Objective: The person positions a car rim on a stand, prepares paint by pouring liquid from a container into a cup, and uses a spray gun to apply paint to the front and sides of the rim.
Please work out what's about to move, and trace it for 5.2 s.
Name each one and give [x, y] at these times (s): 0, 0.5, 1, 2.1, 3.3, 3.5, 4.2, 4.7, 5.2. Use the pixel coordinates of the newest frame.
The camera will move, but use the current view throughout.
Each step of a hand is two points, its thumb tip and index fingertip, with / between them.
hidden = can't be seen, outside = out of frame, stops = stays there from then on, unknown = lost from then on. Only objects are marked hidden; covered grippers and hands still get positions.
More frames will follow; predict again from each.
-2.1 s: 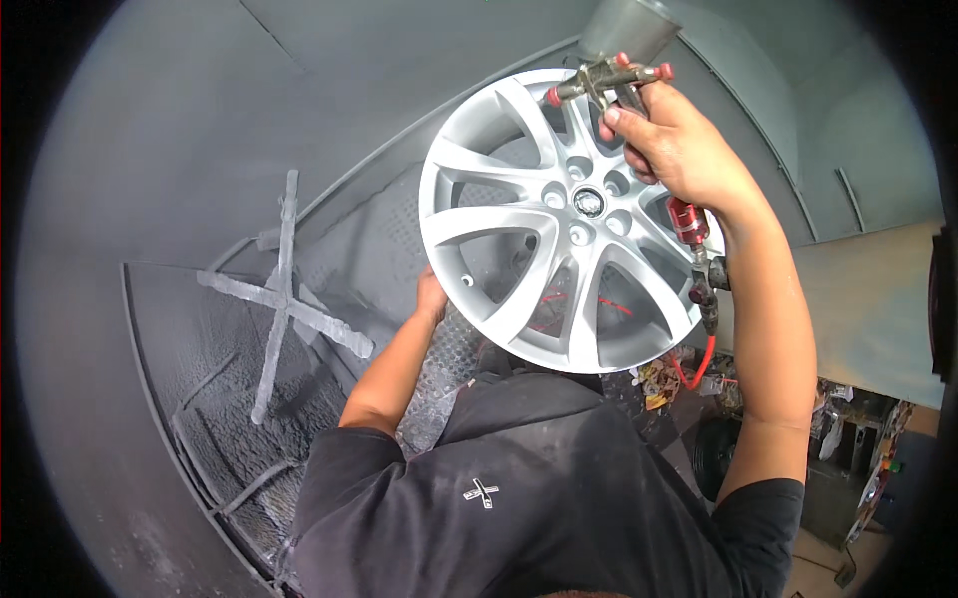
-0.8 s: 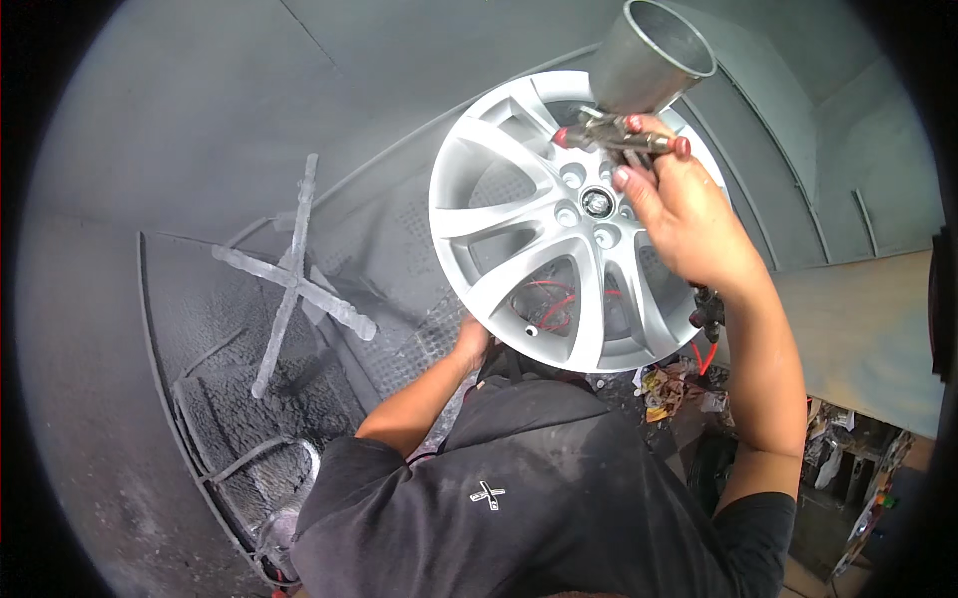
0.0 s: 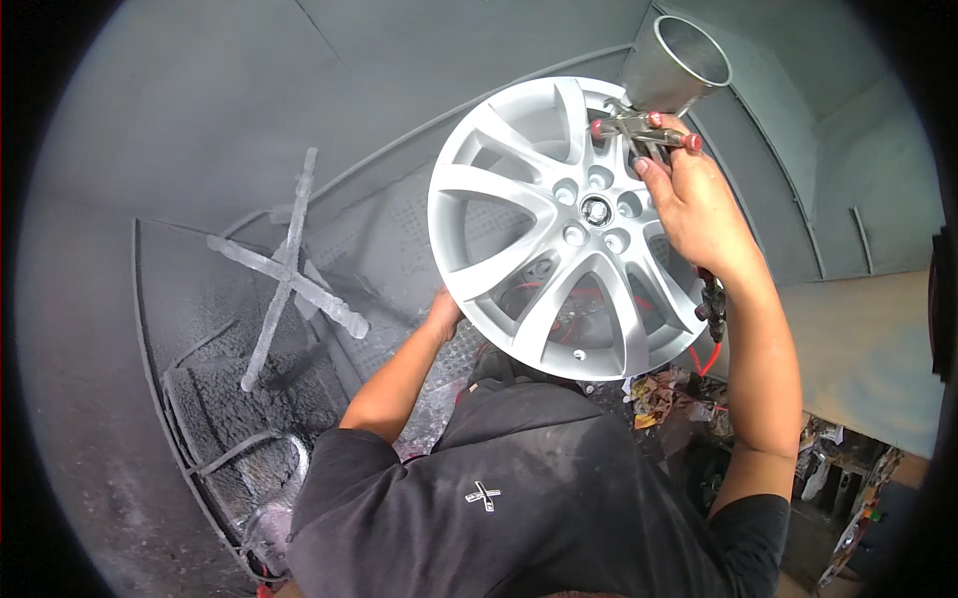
spray gun with metal cup: [651, 123] [622, 159] [634, 112] [641, 140] [623, 114] [640, 110] [595, 106] [620, 105] [654, 112]
left hand: [468, 278]/[476, 277] [486, 307]/[495, 303] [519, 353]/[521, 350] [486, 305]/[492, 302] [460, 274]/[470, 275] [468, 287]/[479, 290] [507, 354]/[506, 354] [460, 299]/[470, 298] [487, 322]/[499, 322]
right hand: [647, 163]/[654, 147] [633, 207]/[626, 184] [633, 152]/[647, 155] [643, 185]/[641, 152] [619, 150]/[627, 147] [635, 147]/[638, 123] [593, 147]/[591, 124] [617, 146]/[623, 137] [645, 146]/[649, 118]

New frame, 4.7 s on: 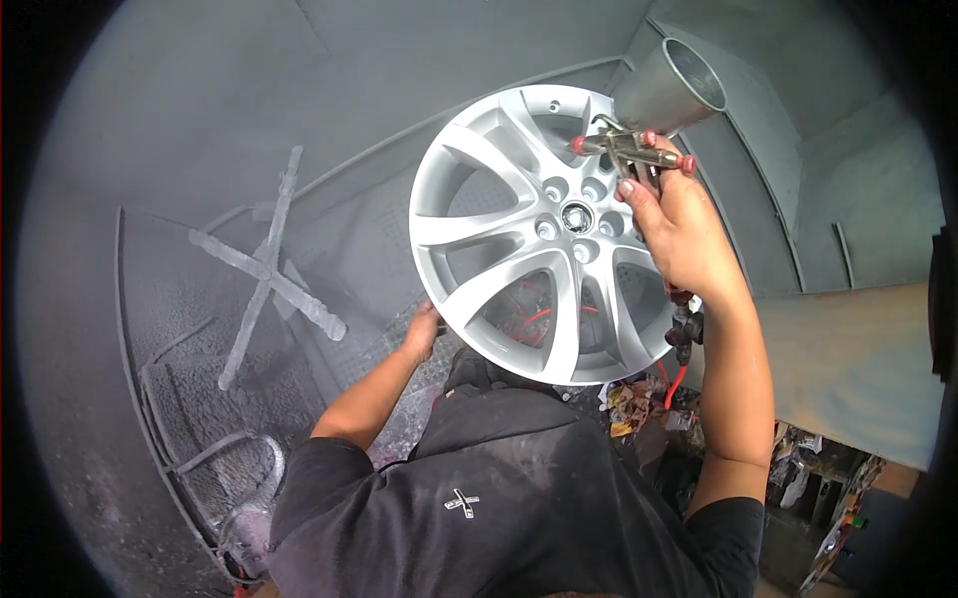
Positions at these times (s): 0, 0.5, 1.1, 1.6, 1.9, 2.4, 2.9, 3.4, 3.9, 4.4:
silver car rim: [561, 233] [566, 236] [562, 238] [556, 239] [554, 239] [555, 223] [569, 227] [547, 201] [565, 221] [562, 218]
spray gun with metal cup: [639, 138] [673, 146] [645, 133] [660, 152] [771, 206] [782, 414] [763, 441] [742, 458] [723, 458] [698, 457]
left hand: [445, 310]/[454, 309] [471, 335]/[483, 336] [495, 365]/[498, 354] [446, 271]/[445, 268] [448, 183]/[448, 183] [451, 271]/[453, 263] [588, 450]/[588, 445] [481, 354]/[482, 353] [577, 438]/[576, 424] [558, 392]/[562, 389]
right hand: [632, 183]/[638, 172] [659, 182]/[666, 152] [634, 176]/[647, 187] [649, 194]/[655, 175] [752, 234]/[767, 216] [763, 431]/[777, 413] [742, 461]/[754, 436] [717, 474]/[719, 459] [706, 472]/[714, 459] [678, 478]/[684, 460]

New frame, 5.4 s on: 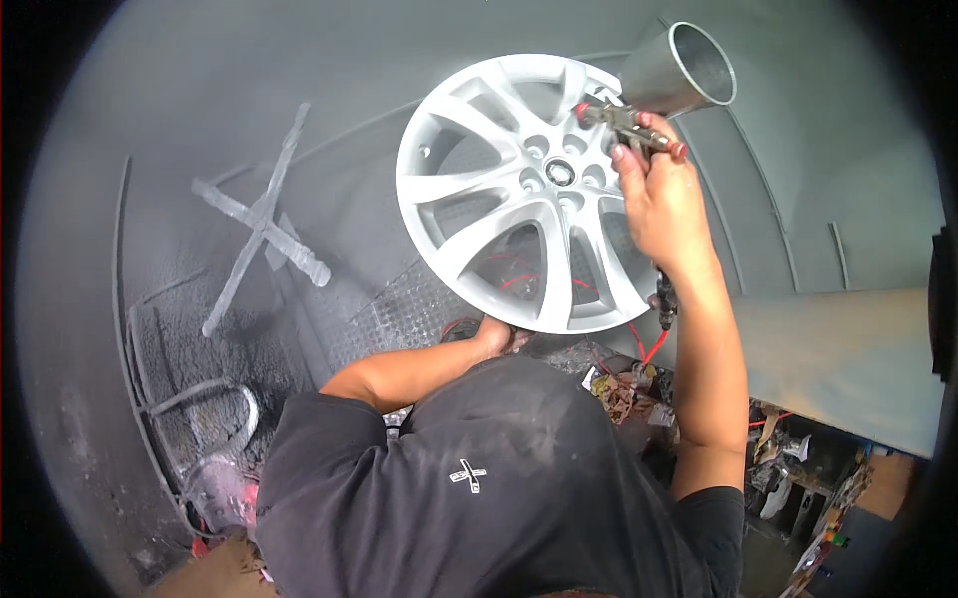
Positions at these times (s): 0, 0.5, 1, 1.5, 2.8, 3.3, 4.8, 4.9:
silver car rim: [539, 191] [541, 190] [539, 189] [541, 192] [532, 198] [528, 197] [499, 221] [499, 222]
spray gun with metal cup: [638, 118] [784, 280] [740, 260] [773, 216] [780, 234] [711, 236] [628, 302] [645, 291]
left hand: [519, 306]/[533, 310] [531, 312]/[541, 317] [530, 315]/[541, 321] [524, 314]/[534, 321] [428, 257]/[435, 260] [427, 276]/[438, 278] [426, 315]/[442, 321] [421, 312]/[435, 317]
right hand: [623, 151]/[628, 134] [762, 301]/[765, 287] [723, 302]/[722, 284] [754, 240]/[763, 231] [753, 251]/[766, 237] [691, 267]/[706, 249] [598, 345]/[613, 355] [611, 333]/[625, 336]

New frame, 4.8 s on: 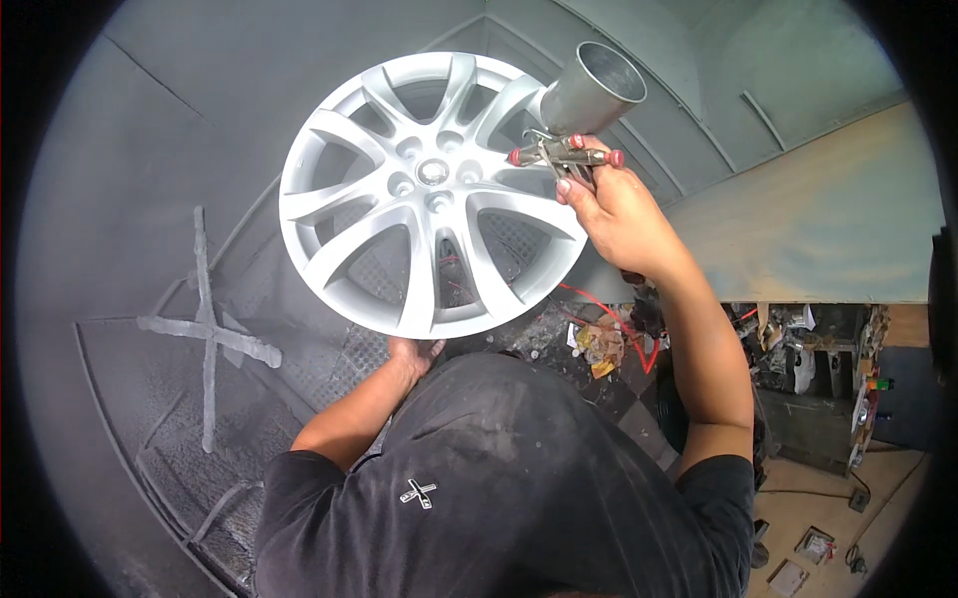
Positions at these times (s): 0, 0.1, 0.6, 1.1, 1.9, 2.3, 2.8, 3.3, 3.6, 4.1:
silver car rim: [434, 193] [434, 193] [434, 200] [422, 215] [413, 231] [403, 235] [402, 239] [398, 249] [403, 246] [408, 237]
spray gun with metal cup: [570, 141] [579, 132] [664, 139] [558, 209] [601, 232] [528, 238] [585, 229] [499, 288] [558, 327] [646, 328]
left hand: [407, 306]/[424, 308] [400, 306]/[416, 307] [345, 264]/[363, 261] [372, 322]/[392, 320] [319, 299]/[333, 293] [339, 327]/[352, 319] [325, 334]/[336, 324] [308, 322]/[317, 313] [362, 353]/[370, 344] [390, 370]/[400, 370]
right hand: [567, 183]/[585, 196] [572, 177]/[585, 180] [646, 170]/[654, 144] [554, 259]/[573, 269] [583, 267]/[597, 237] [516, 288]/[527, 270] [564, 264]/[576, 232] [489, 332]/[494, 302] [544, 362]/[548, 330] [613, 350]/[620, 330]

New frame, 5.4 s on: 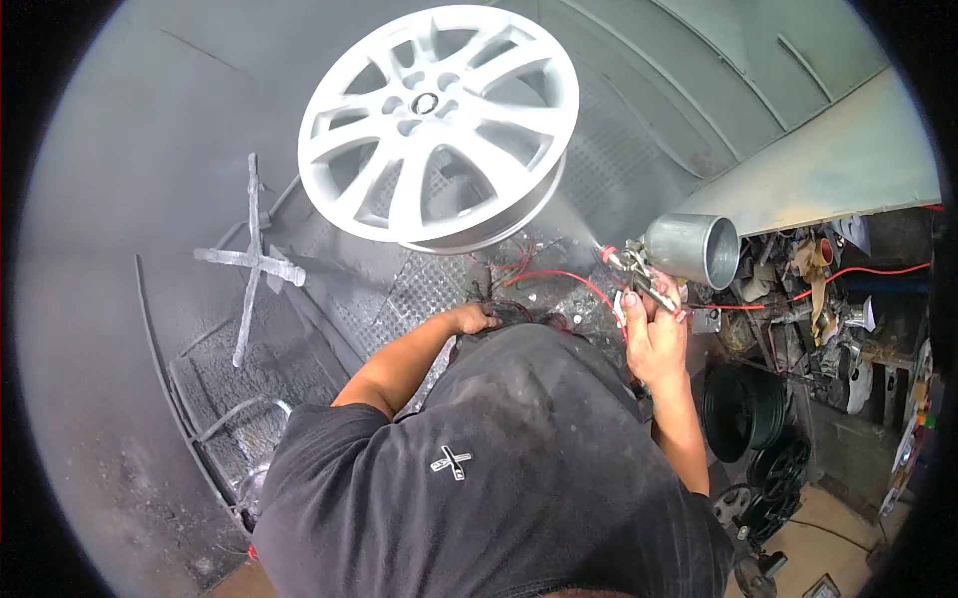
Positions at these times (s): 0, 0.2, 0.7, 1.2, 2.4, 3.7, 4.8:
silver car rim: [439, 127] [441, 127] [433, 125] [438, 124] [444, 131] [464, 133] [450, 130]
spray gun with metal cup: [654, 268] [641, 270] [590, 266] [604, 209] outside outside outside
left hand: [501, 325]/[496, 318] [501, 323]/[495, 318] [493, 323]/[486, 315] [479, 292]/[480, 284] [421, 230]/[433, 233] [365, 193]/[377, 189] [393, 222]/[402, 224]
right hand: [631, 295]/[632, 277] [618, 298]/[622, 275] [585, 302]/[588, 271] [590, 243]/[596, 223] [400, 26]/[408, 7] outside [392, 1]/[416, 6]

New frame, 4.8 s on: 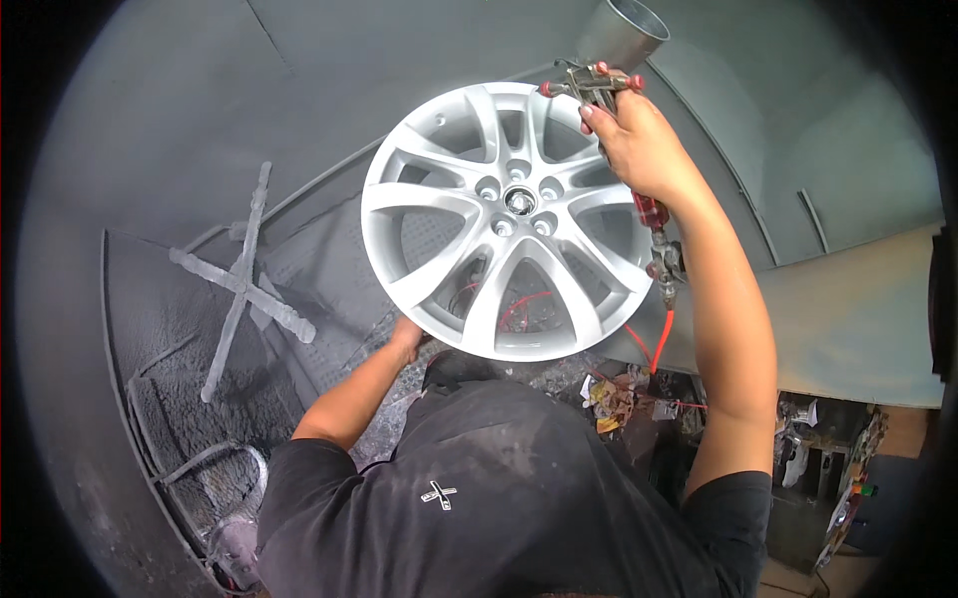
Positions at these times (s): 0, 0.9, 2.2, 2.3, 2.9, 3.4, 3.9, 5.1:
spray gun with metal cup: [599, 79] [725, 258] [534, 198] [543, 175] [636, 142] [645, 108] [729, 297] [716, 393]
left hand: [430, 303]/[435, 303] [507, 369]/[509, 374] [478, 325]/[487, 332] [476, 326]/[486, 331] [467, 328]/[476, 333] [407, 279]/[415, 280] [419, 297]/[421, 294] [531, 360]/[539, 362]
right hand: [592, 111]/[603, 125] [713, 286]/[722, 272] [527, 247]/[528, 215] [532, 220]/[537, 186] [620, 176]/[620, 177] [630, 139]/[641, 123] [715, 328]/[726, 305] [696, 416]/[696, 398]

